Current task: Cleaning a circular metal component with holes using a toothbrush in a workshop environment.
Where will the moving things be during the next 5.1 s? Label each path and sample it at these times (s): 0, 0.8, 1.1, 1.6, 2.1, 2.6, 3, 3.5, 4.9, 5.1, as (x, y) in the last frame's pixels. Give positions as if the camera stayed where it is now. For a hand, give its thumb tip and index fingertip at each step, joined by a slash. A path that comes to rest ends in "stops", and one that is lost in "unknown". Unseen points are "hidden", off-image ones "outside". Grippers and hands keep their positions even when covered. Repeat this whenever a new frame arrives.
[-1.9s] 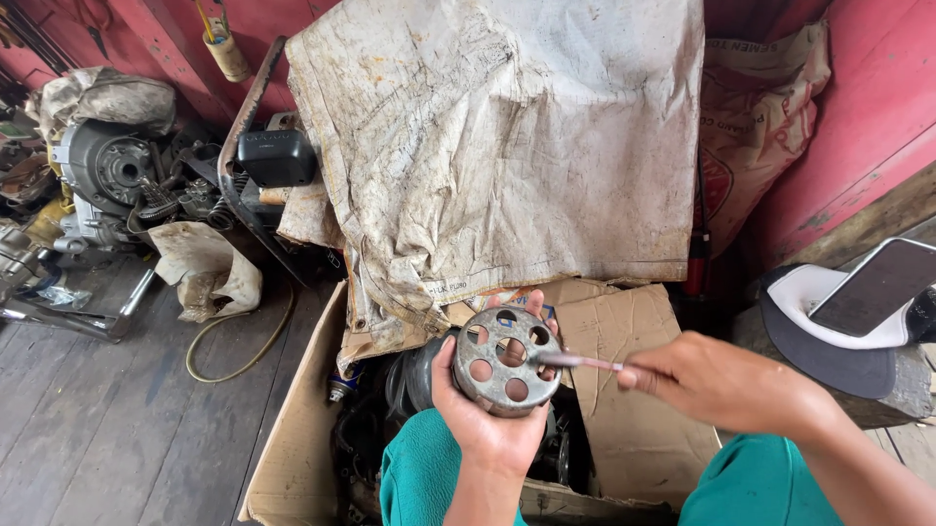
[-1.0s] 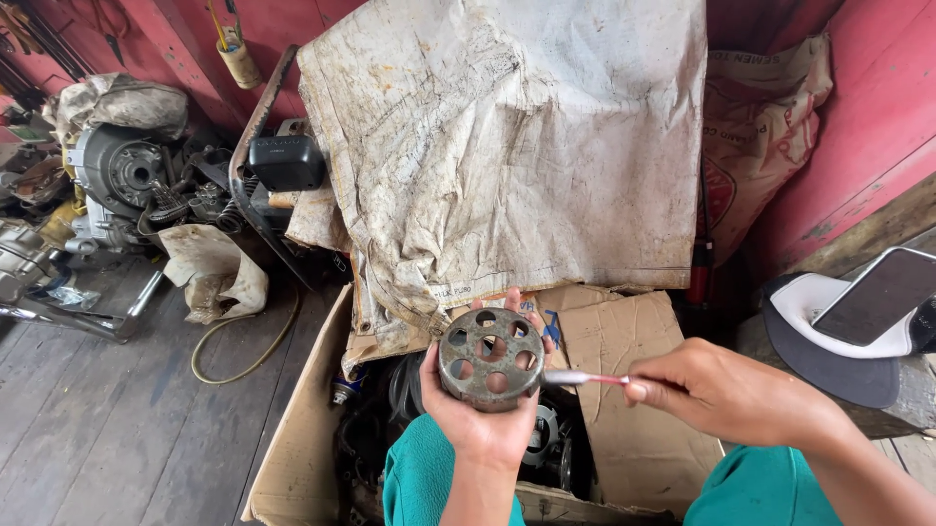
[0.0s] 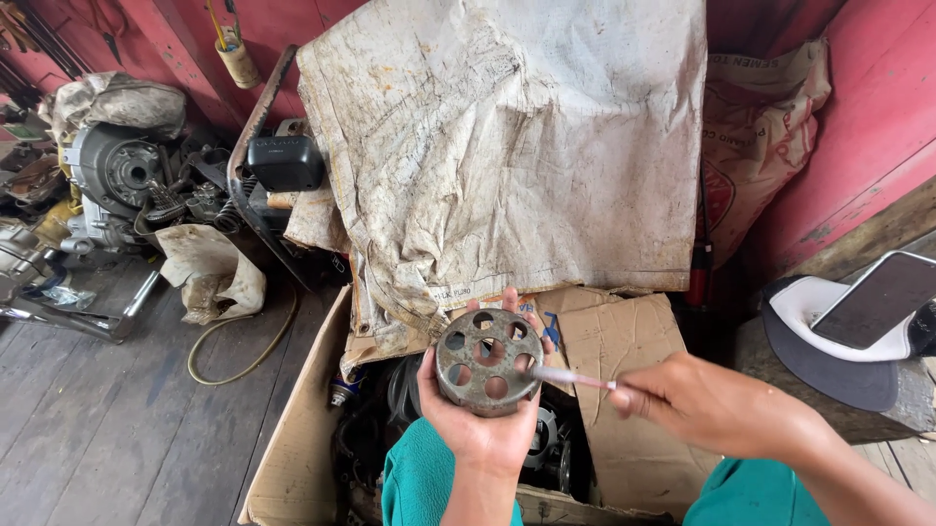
round metal drum with holes: (488, 359) (504, 365) (506, 366) (525, 370) (501, 359) (505, 362) (511, 363) stops
red toothbrush: (582, 380) (586, 371) (586, 377) (568, 368) (577, 364) (591, 339) (589, 351) (579, 400) (586, 356) (582, 373)
left hand: (431, 351)/(473, 306) (445, 353)/(483, 310) (445, 354)/(480, 308) (464, 358)/(501, 309) (441, 348)/(482, 303) (446, 346)/(487, 305) (453, 347)/(492, 308) stops
right hand: (611, 401)/(644, 420) (614, 389)/(635, 414) (612, 393)/(635, 418) (593, 389)/(609, 418) (604, 387)/(634, 406) (620, 361)/(651, 382) (621, 376)/(654, 396) (608, 418)/(654, 431) (616, 379)/(641, 400) (612, 392)/(637, 411)

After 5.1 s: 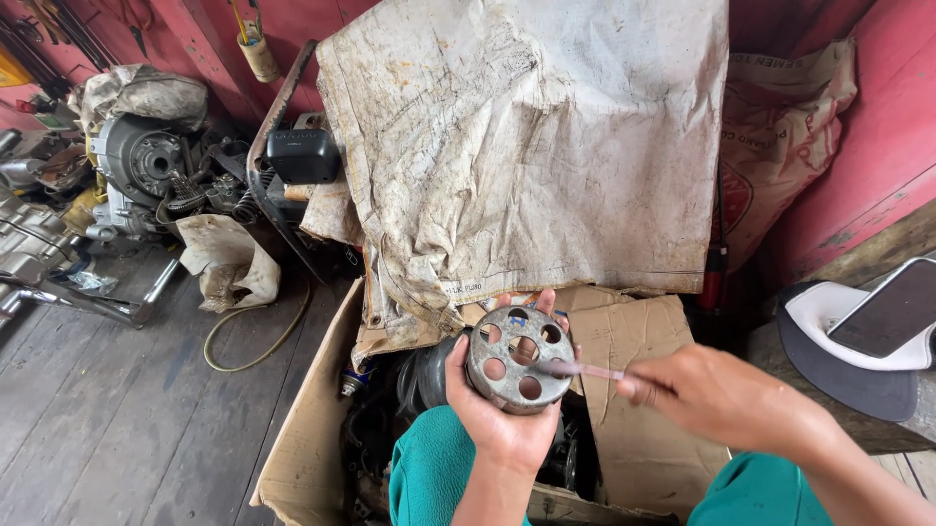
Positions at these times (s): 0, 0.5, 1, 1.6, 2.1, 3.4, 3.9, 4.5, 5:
red toothbrush: (589, 370) (601, 341) (588, 376) (596, 365) (593, 364) (594, 357) (584, 377) (606, 335) (600, 336)
right hand: (619, 390)/(644, 409) (630, 365)/(651, 384) (616, 396)/(646, 417) (621, 388)/(649, 408) (620, 384)/(632, 402) (616, 381)/(646, 403) (609, 398)/(655, 413) (631, 352)/(651, 375) (625, 356)/(631, 377)

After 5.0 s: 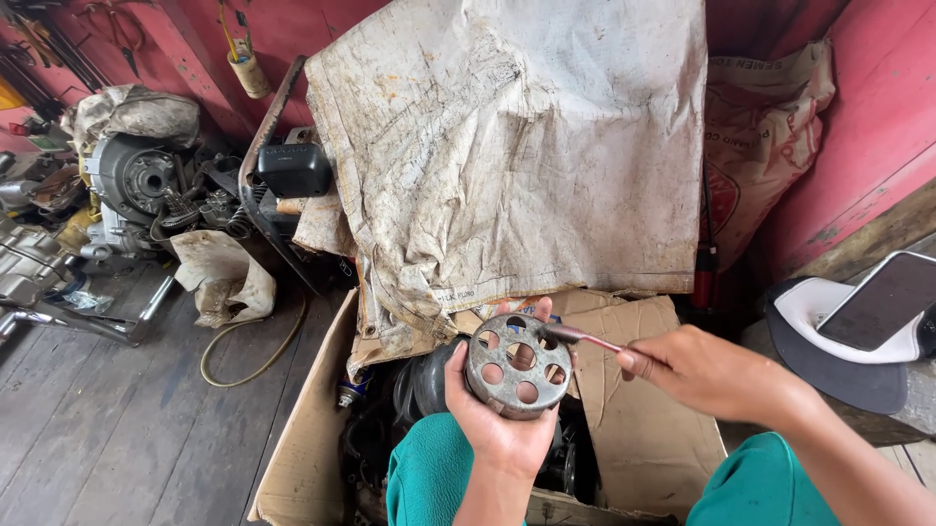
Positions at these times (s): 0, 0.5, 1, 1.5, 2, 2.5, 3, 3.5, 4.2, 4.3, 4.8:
red toothbrush: (594, 340) (594, 349) (588, 356) (584, 375) (583, 382) (587, 384) (596, 354) (591, 376) (590, 364) (591, 374) (591, 381)
right hand: (619, 360)/(626, 381) (619, 369)/(632, 388) (611, 380)/(648, 399) (608, 396)/(652, 410) (608, 401)/(650, 416) (615, 403)/(652, 421) (623, 375)/(652, 399) (622, 394)/(640, 425) (617, 386)/(644, 407) (619, 394)/(641, 416) (617, 400)/(652, 425)

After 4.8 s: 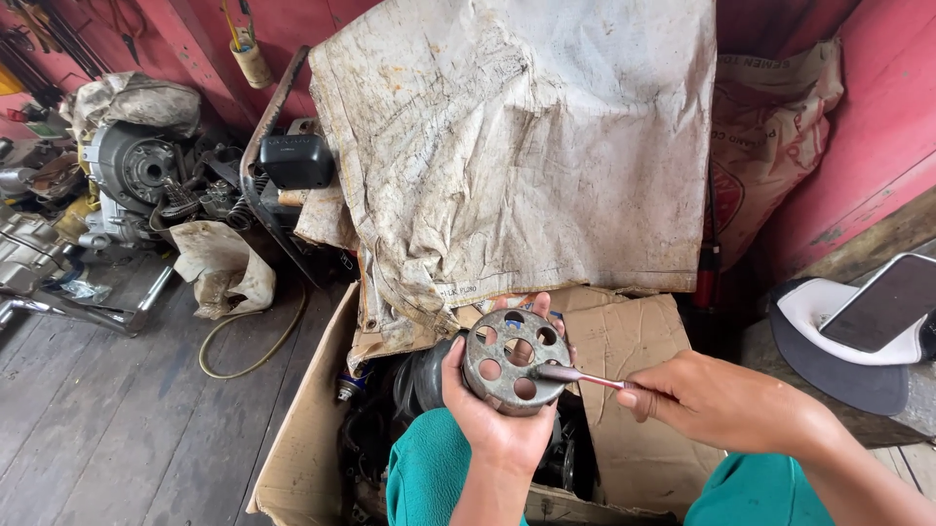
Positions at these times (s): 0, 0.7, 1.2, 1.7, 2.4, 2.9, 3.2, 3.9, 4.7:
red toothbrush: (592, 378) (601, 353) (600, 355) (598, 355) stops
right hand: (619, 398)/(653, 423) (626, 372)/(646, 396) (625, 374)/(645, 398) (623, 377)/(665, 397) (626, 373)/(665, 391) (620, 379)/(659, 393) (619, 382)/(654, 395) (621, 374)/(644, 391) (623, 377)/(662, 394)

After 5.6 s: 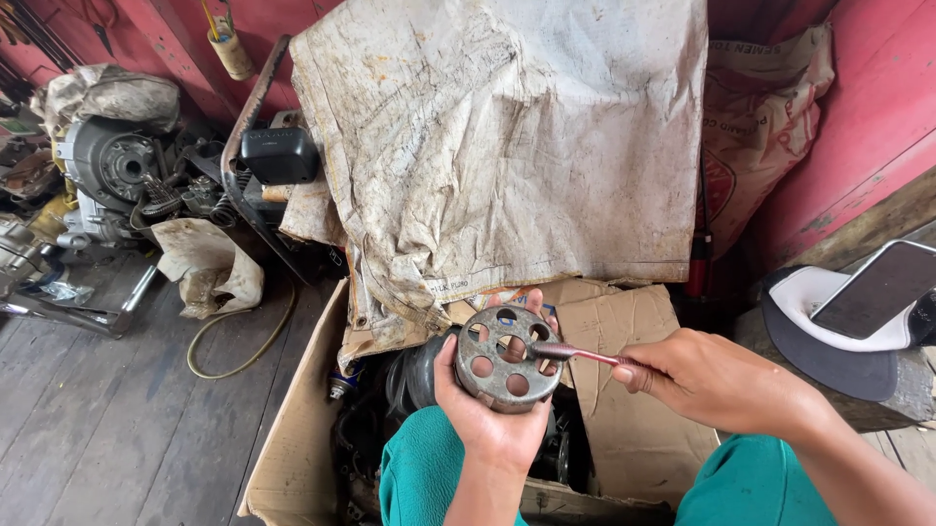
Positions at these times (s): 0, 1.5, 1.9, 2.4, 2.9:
round metal drum with holes: (509, 357) (517, 360) (535, 366) (578, 383) (636, 414)
red toothbrush: (588, 355) (585, 376) (611, 385) (669, 401) (694, 482)
left hand: (454, 338)/(496, 300) (467, 338)/(511, 302) (485, 343)/(529, 308) (530, 352)/(581, 325) (586, 369)/(641, 353)
right hand: (615, 375)/(657, 390) (624, 389)/(661, 407) (649, 400)/(687, 416) (713, 423)/(752, 446) (736, 510)/outside

